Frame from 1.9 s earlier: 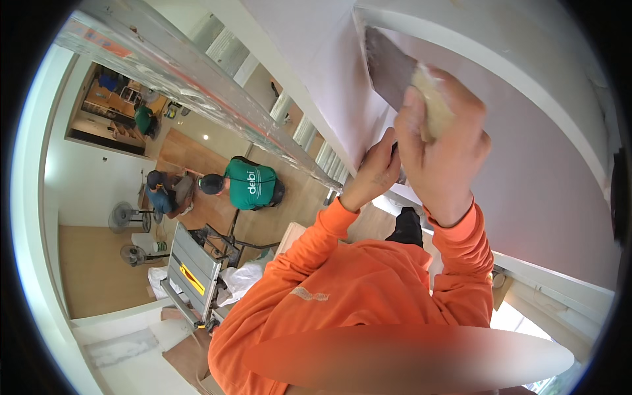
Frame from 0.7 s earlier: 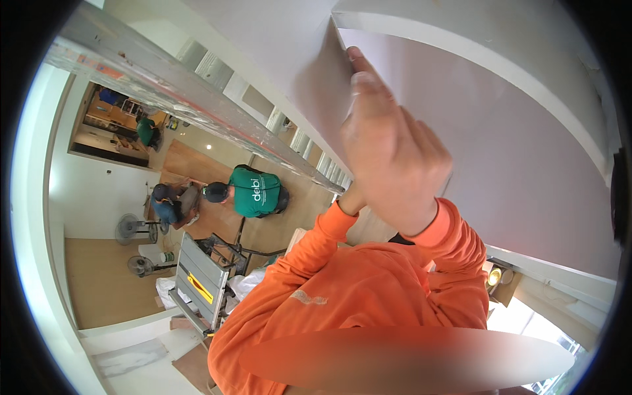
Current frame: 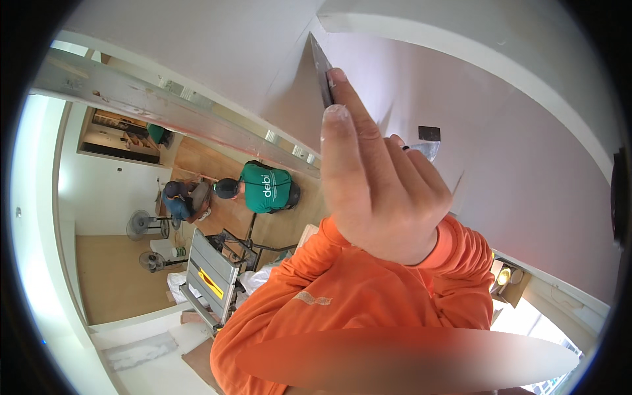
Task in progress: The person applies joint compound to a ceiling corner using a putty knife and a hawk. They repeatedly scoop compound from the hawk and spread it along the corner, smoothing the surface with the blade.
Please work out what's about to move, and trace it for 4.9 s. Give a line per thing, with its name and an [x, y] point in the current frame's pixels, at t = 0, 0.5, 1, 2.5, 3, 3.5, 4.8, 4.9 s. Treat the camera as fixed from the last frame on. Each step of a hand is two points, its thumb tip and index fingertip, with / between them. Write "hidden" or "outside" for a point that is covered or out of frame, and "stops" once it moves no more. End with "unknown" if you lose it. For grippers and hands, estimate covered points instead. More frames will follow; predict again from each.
putty knife with tan handle: [323, 75] [390, 85] [402, 87] hidden [590, 119] stops
wide metal blade with joint compound: [423, 151] [419, 162] [415, 173] [420, 166] [425, 156] [429, 148] [413, 167] [413, 167]
left hand: [409, 169]/[410, 154] [416, 167]/[416, 150] [410, 157]/[405, 149] [412, 149]/[404, 150] [413, 156]/[411, 143] [410, 173]/[407, 141] [406, 145]/[397, 145] [407, 147]/[397, 145]
right hand: [367, 114]/[356, 82] [382, 101]/[404, 77] [391, 99]/[421, 75] unknown

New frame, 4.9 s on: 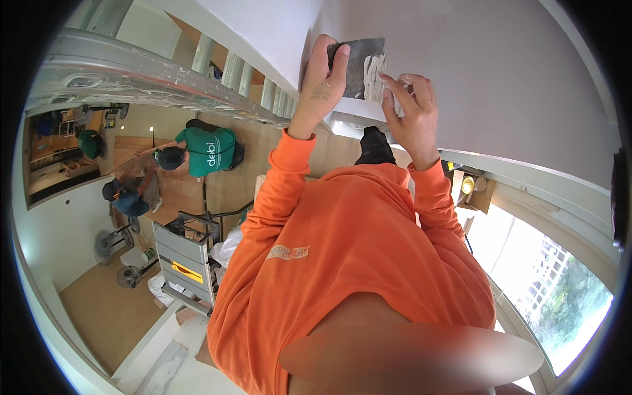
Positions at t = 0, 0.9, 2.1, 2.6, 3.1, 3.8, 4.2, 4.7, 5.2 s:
wide metal blade with joint compound: [359, 68] [358, 72] [364, 84] [365, 87] [366, 93] [364, 95] [368, 92] [367, 92] [363, 96]
left hand: [348, 48]/[336, 50] [348, 52]/[338, 54] [350, 61]/[345, 61] [350, 66]/[343, 67] [351, 69]/[346, 71] [350, 71]/[345, 72] [351, 73]/[344, 73] [351, 74]/[344, 75] [353, 77]/[348, 78]
right hand: [390, 94]/[383, 77] [378, 92]/[369, 75] outside outside [327, 2]/outside [333, 11]/outside outside outside [314, 23]/outside

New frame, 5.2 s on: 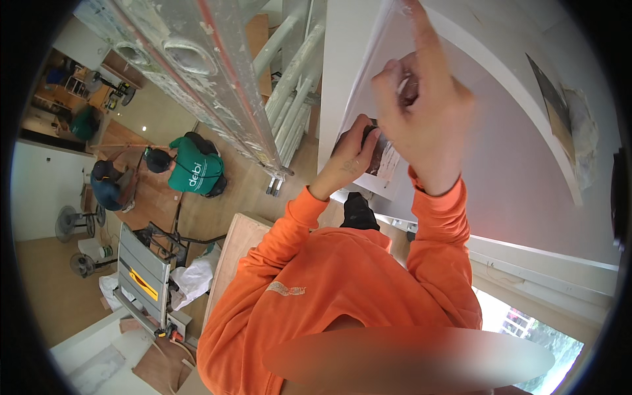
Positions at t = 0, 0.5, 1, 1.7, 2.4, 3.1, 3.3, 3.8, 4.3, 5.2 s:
left hand: [378, 135]/[372, 134] [377, 134]/[368, 134] [378, 133]/[371, 134] [379, 136]/[370, 137] [378, 134]/[370, 135] [375, 132]/[367, 134] [373, 122]/[366, 130] [372, 125]/[366, 131] stops
right hand: [394, 78]/[405, 11] [402, 72]/[428, 7] [433, 56]/[425, 7] [418, 61]/[423, 11] [407, 88]/[406, 6] [446, 147]/[436, 133] [438, 167]/[423, 159] [427, 160]/[411, 155] [415, 176]/[413, 151] [412, 196]/[416, 168]

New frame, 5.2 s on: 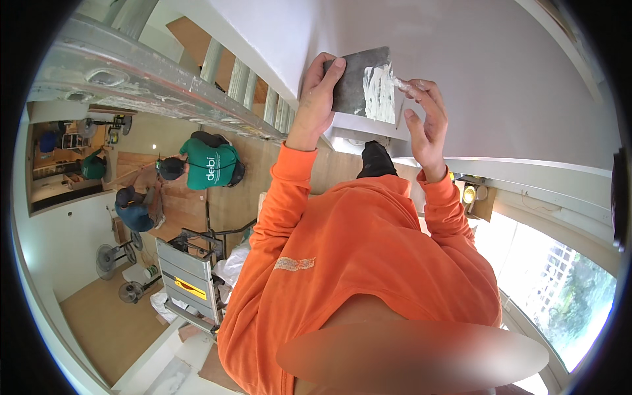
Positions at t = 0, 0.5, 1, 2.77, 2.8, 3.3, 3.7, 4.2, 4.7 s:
right hand: [408, 115]/[401, 84] [413, 109]/[408, 77] outside outside outside outside outside [332, 2]/outside outside

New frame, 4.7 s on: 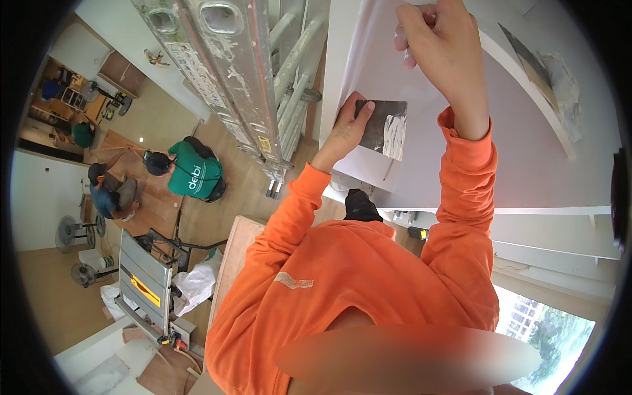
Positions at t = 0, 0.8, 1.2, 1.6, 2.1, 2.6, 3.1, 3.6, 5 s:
wide metal blade with joint compound: [381, 128] [385, 129] [386, 128] [382, 128] [381, 130] [370, 130] [367, 139] [375, 135] [379, 127]
left hand: [373, 104]/[367, 108] [375, 104]/[368, 109] [376, 101]/[369, 107] [374, 103]/[366, 107] [372, 105]/[364, 108] [370, 108]/[365, 103] [372, 111]/[367, 91] [376, 107]/[372, 94] [373, 105]/[366, 110]
right hand: [411, 11]/outside [398, 4]/outside [402, 9]/outside [406, 51]/[401, 17] [387, 40]/outside [384, 41]/[378, 8] [387, 57]/[395, 12] [385, 48]/[389, 13] [409, 85]/[434, 67]

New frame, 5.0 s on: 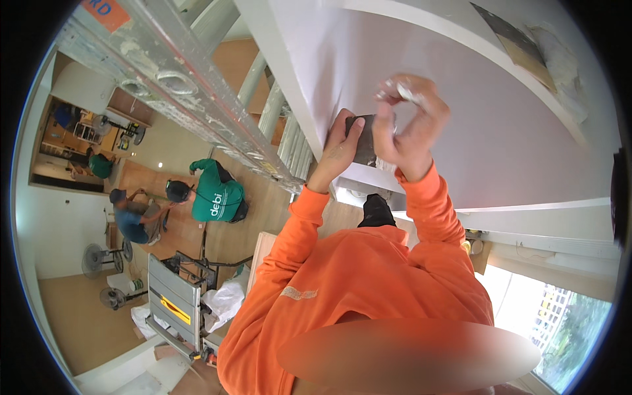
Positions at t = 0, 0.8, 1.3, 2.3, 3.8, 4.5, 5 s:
wide metal blade with joint compound: [370, 141] [373, 140] [373, 139] [376, 148] [396, 102] [404, 102] [406, 102]
crumpled white rag: [561, 67] [561, 67] [561, 67] [571, 61] [548, 11] [508, 23] outside
left hand: [361, 120]/[356, 125] [361, 118]/[356, 125] [359, 118]/[354, 123] [369, 124]/[363, 131] [384, 69]/[378, 76] [390, 69]/[386, 77] [392, 70]/[389, 76]

